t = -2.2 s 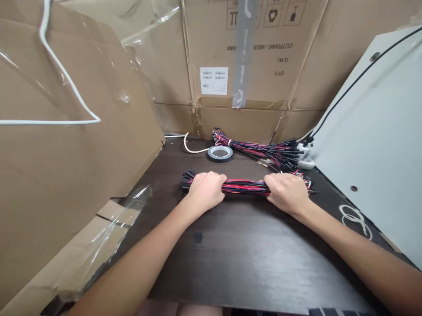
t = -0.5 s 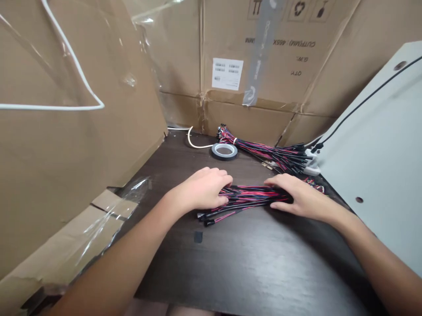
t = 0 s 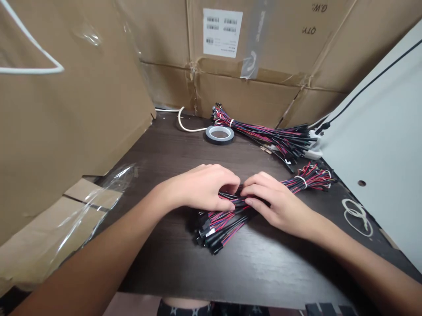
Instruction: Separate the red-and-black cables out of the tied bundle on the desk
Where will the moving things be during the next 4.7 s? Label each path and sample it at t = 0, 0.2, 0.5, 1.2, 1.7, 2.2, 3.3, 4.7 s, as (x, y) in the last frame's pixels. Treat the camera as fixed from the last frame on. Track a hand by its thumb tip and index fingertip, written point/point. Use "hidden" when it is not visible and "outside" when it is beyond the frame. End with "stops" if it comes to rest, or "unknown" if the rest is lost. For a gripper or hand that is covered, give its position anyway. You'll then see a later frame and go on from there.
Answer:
left hand: (231, 205)/(227, 199) (233, 199)/(231, 199) (237, 199)/(235, 201) (235, 198)/(235, 205) (232, 197)/(231, 203) (231, 194)/(236, 205) (238, 204)/(228, 211) (233, 197)/(226, 201)
right hand: (246, 200)/(241, 201) (250, 197)/(248, 201) (252, 193)/(249, 197) (250, 198)/(247, 202) (252, 201)/(246, 205) (251, 201)/(246, 205) (249, 205)/(249, 213) (251, 206)/(248, 212)

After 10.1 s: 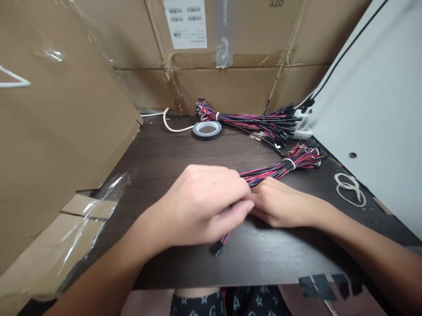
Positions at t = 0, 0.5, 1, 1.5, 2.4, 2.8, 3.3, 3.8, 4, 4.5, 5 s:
left hand: (248, 199)/(237, 209) (236, 213)/(227, 220) (236, 209)/(226, 219) (236, 211)/(228, 219) (226, 185)/(219, 191) (225, 187)/(218, 193) stops

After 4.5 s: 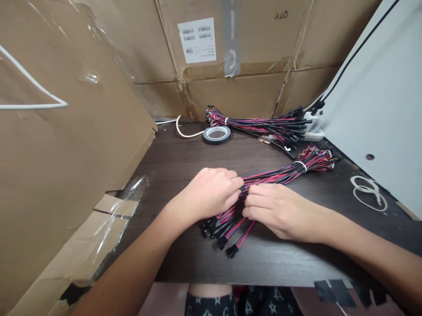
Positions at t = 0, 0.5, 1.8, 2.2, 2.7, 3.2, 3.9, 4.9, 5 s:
left hand: (236, 189)/(231, 193) (235, 189)/(231, 193) (227, 185)/(232, 191) (228, 185)/(232, 192) (228, 185)/(232, 191) (227, 185)/(233, 190) (229, 185)/(238, 192) (234, 201)/(240, 194) (231, 200)/(240, 194)
right hand: (253, 211)/(247, 218) (250, 214)/(248, 218) (253, 193)/(250, 197) (259, 207)/(259, 213) (252, 217)/(250, 223) (252, 214)/(253, 220) (248, 200)/(244, 203) (255, 210)/(247, 213) (257, 210)/(250, 216)

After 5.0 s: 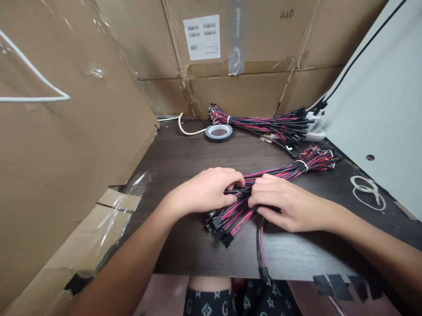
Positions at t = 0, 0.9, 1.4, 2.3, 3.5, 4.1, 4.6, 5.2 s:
right hand: (258, 206)/(252, 212) (257, 211)/(250, 212) (260, 216)/(258, 222) (255, 197)/(251, 200) (263, 205)/(259, 211) (255, 215)/(259, 219) (255, 213)/(253, 215) (255, 211)/(250, 213)

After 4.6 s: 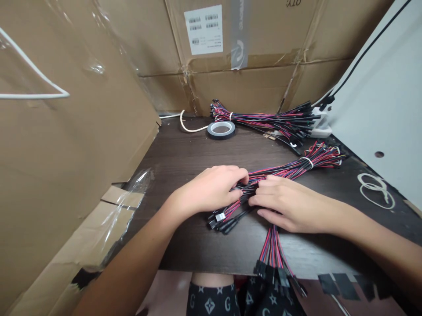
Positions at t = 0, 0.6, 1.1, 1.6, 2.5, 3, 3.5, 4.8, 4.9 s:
left hand: (237, 191)/(244, 187) (237, 188)/(244, 189) (240, 188)/(245, 188) (243, 191)/(245, 189) (241, 202)/(253, 191) (242, 201)/(252, 192) (242, 202)/(253, 191) (239, 192)/(252, 190) (238, 192)/(252, 191)
right hand: (259, 210)/(256, 212) (259, 208)/(253, 210) (259, 209)/(247, 206) (260, 206)/(254, 206) (264, 215)/(275, 221) (263, 217)/(273, 223) (276, 170)/(273, 184) (267, 220)/(248, 216) (267, 221)/(251, 219)

